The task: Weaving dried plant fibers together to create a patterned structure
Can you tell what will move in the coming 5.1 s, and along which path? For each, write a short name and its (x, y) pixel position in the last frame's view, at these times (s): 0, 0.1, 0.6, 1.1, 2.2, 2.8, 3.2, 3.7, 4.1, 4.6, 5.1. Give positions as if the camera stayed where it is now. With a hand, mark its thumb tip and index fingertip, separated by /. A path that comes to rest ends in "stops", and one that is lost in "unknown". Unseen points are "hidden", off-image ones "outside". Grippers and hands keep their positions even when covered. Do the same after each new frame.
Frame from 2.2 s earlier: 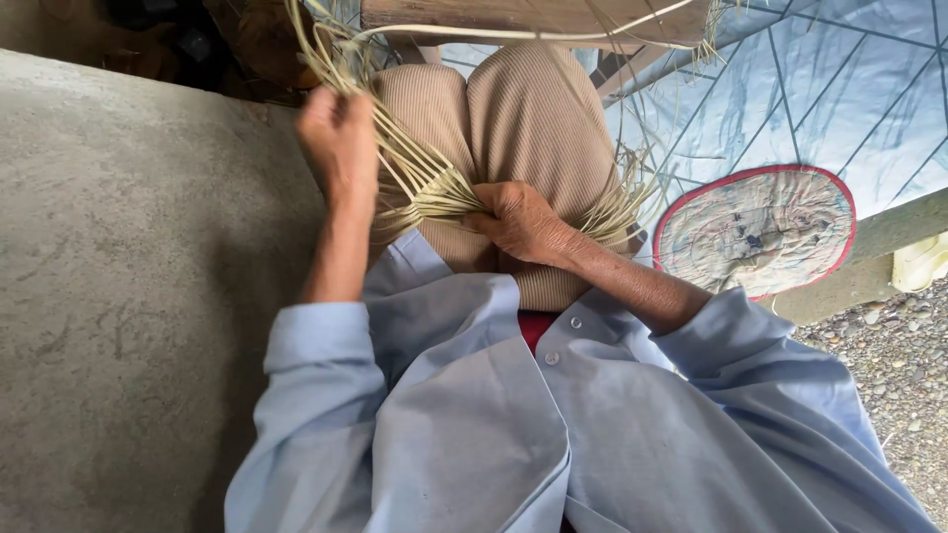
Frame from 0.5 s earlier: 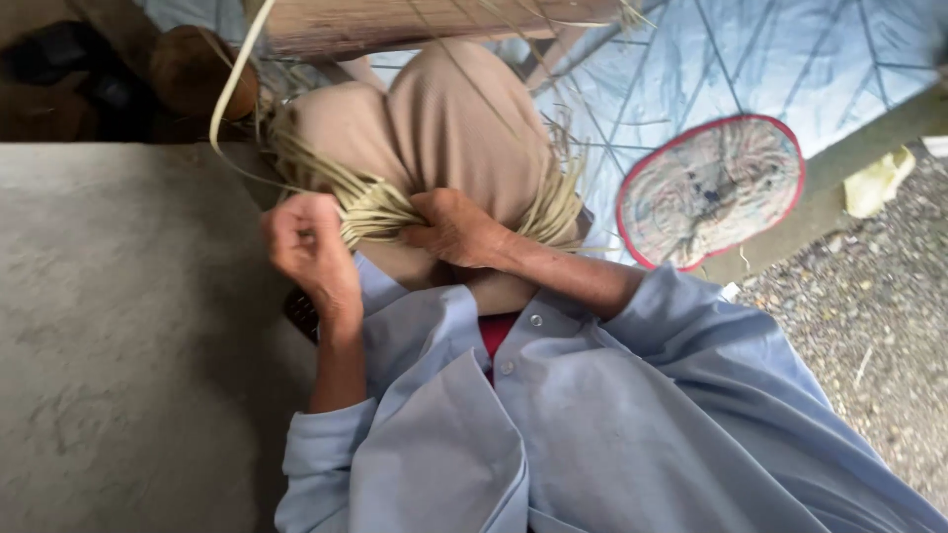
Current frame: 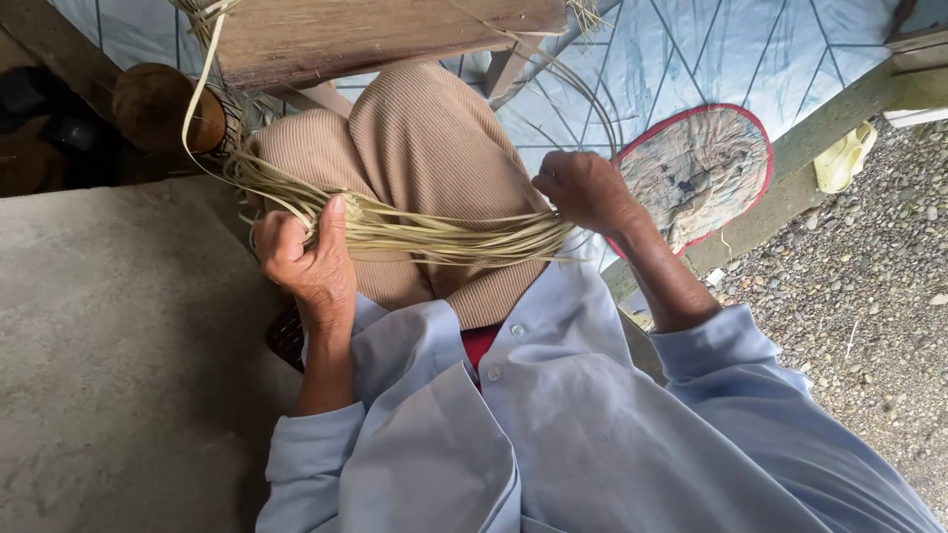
single dried fiber strip: hidden hidden hidden hidden (359, 205) (310, 213) (209, 248) (257, 321) (399, 236) (332, 226) (285, 257)
left hand: (337, 193)/(318, 226) (342, 192)/(321, 230) (323, 198)/(322, 237) (322, 195)/(321, 237) (366, 218)/(357, 200) (253, 249)/(236, 250) (32, 347)/(52, 372) (87, 309)/(106, 329) (361, 263)/(346, 273) (296, 282)/(284, 294) (320, 283)/(362, 235)
right hand: (535, 181)/(549, 185) (517, 133)/(518, 141) unknown

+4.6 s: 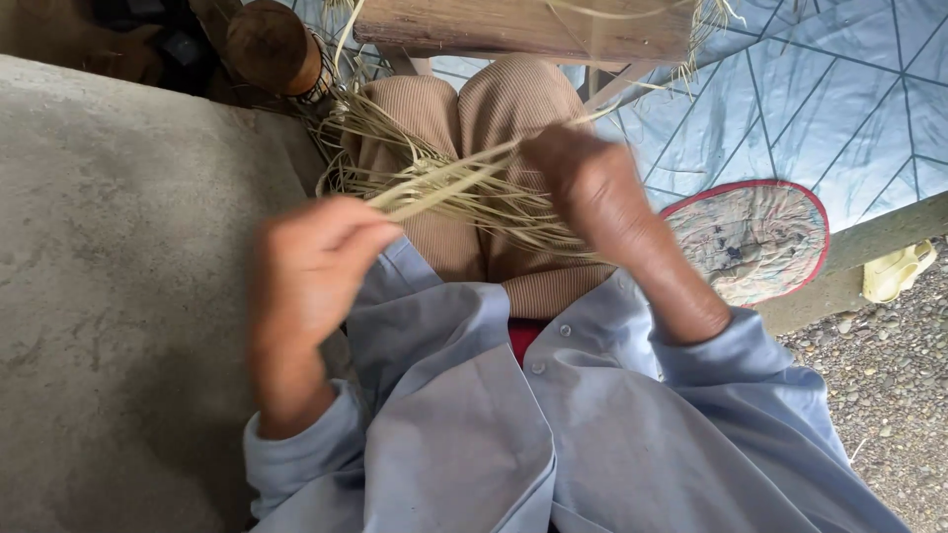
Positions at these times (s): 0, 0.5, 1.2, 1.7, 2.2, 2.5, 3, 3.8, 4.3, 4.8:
partly woven fiber bundle: (438, 181) (438, 181) (438, 181) (438, 181) (438, 181) (438, 181) (438, 181) (438, 181) (446, 205) (471, 198)
single dried fiber strip: (437, 185) (399, 197) (329, 168) (318, 157) (349, 160) (363, 138) (459, 178) (428, 148) (421, 185) (450, 204)
left hand: (394, 225)/(382, 233) (432, 228)/(465, 200) (225, 72)/(218, 75) (205, 55)/(194, 62) (182, 45)/(172, 53) (325, 113)/(262, 96) (456, 184)/(446, 190) (413, 154)/(410, 155) (401, 199)/(400, 195) (442, 202)/(441, 199)
right hand: (541, 161)/(527, 166) (508, 211)/(494, 211) (604, 265)/(597, 265) (741, 279)/(714, 282) (721, 273)/(716, 265) (547, 211)/(537, 213) (486, 173)/(481, 172) (469, 203)/(472, 180) (452, 263)/(488, 221) (523, 239)/(532, 228)

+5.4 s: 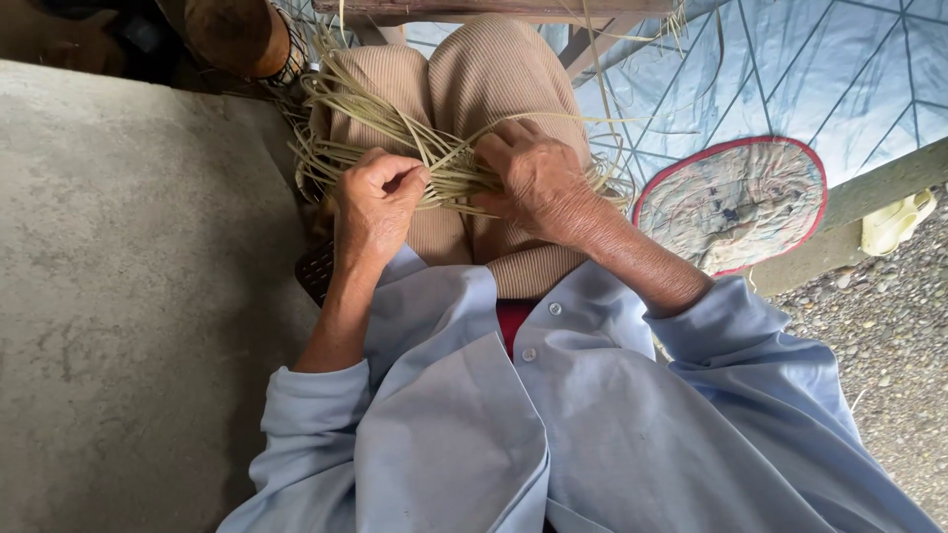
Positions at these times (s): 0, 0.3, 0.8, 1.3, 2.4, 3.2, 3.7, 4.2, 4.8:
partly woven fiber bundle: (450, 175) (450, 166) (452, 164) (445, 179) (438, 177) (453, 185) (448, 188) (451, 196) (449, 197)
single dried fiber strip: (436, 167) (432, 150) (435, 147) (431, 163) (436, 133) hidden hidden hidden hidden
left hand: (425, 172)/(422, 171) (420, 156)/(419, 154) (416, 156)/(418, 157) (429, 175)/(429, 172) (420, 163)/(420, 155) (440, 180)/(437, 189) (438, 185)/(437, 186) (438, 196)/(435, 199) (429, 207)/(433, 215)
right hand: (478, 201)/(489, 158) (497, 162)/(492, 143) (496, 140)/(485, 143) (438, 156)/(426, 158) (425, 155)/(434, 147) (454, 164)/(451, 151) (459, 201)/(464, 190) (450, 182)/(435, 183) (441, 171)/(466, 169)

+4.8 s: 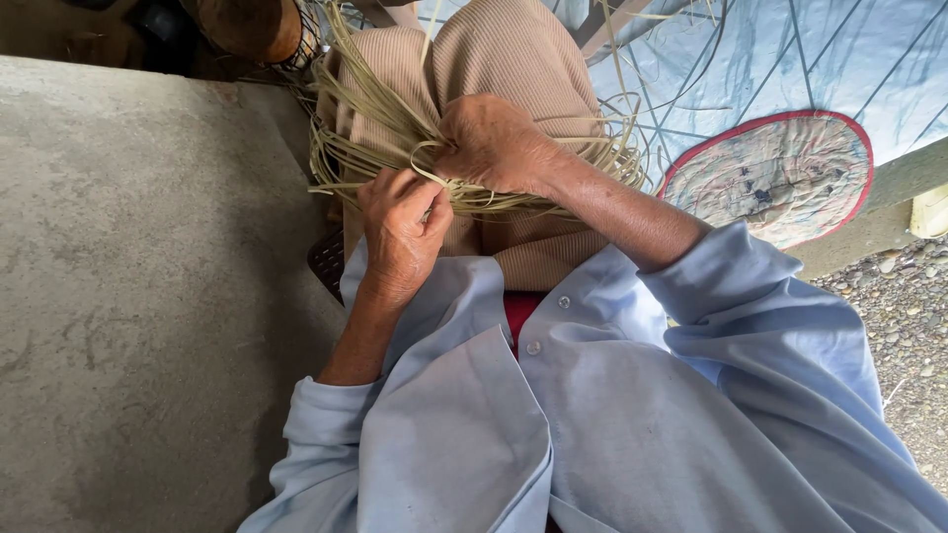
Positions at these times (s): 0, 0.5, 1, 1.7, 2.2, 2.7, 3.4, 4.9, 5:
partly woven fiber bundle: (456, 188) (459, 187) (454, 186) (432, 187) (439, 188) stops
left hand: (435, 199)/(439, 208) (438, 193)/(437, 203) (442, 187)/(435, 194) (419, 183)/(413, 196) (431, 181)/(427, 195) (431, 187)/(419, 207) (425, 187)/(416, 209) (428, 175)/(422, 191) (430, 178)/(424, 191)
right hand: (448, 161)/(473, 158) (430, 167)/(438, 170) (450, 218)/(440, 205) (446, 201)/(451, 188) (443, 215)/(447, 214) (422, 169)/(423, 158) (416, 176)/(431, 172) (442, 181)/(442, 186) (445, 170)/(441, 176)

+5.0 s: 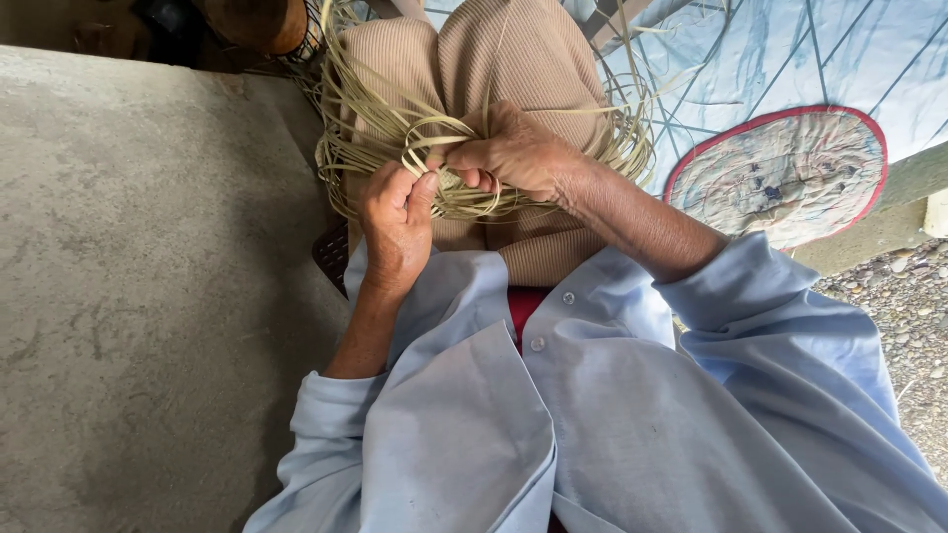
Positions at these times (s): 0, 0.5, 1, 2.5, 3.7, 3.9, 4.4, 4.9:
partly woven fiber bundle: (449, 185) (449, 181) (453, 185) (453, 190) (449, 175) (451, 188) (433, 195) (435, 198)
left hand: (433, 172)/(426, 186) (436, 178)/(421, 197) (437, 176)/(424, 194) (441, 175)/(432, 178) (450, 172)/(437, 187) (438, 173)/(421, 190) (415, 178)/(402, 192) (417, 183)/(400, 205)
right hand: (448, 164)/(444, 170) (436, 154)/(466, 157) (420, 172)/(446, 174) (437, 180)/(441, 177) (448, 210)/(450, 195) (442, 185)/(449, 170) (439, 205)/(437, 187) (420, 188)/(421, 186)

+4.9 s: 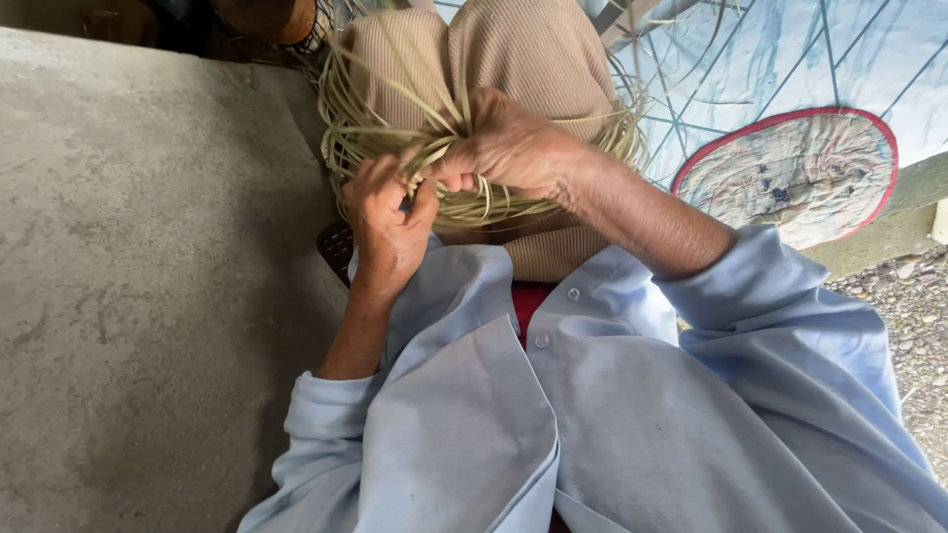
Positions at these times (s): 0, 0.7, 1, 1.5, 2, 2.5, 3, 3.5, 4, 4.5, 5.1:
left hand: (428, 177)/(410, 199) (430, 182)/(421, 150) (432, 180)/(429, 171) (444, 177)/(434, 180) (439, 177)/(431, 186) (441, 184)/(435, 170) (436, 174)/(427, 190) (440, 171)/(428, 187) (434, 173)/(422, 186) (423, 170)/(419, 172) (169, 45)/(165, 33)
right hand: (430, 182)/(432, 180) (425, 166)/(448, 165) (414, 172)/(434, 175) (445, 194)/(443, 167) (462, 197)/(460, 180) (430, 179)/(440, 182) (454, 168)/(476, 165) (480, 197)/(487, 148) (538, 187)/(537, 193) (469, 214)/(489, 204) (487, 213)/(489, 215)

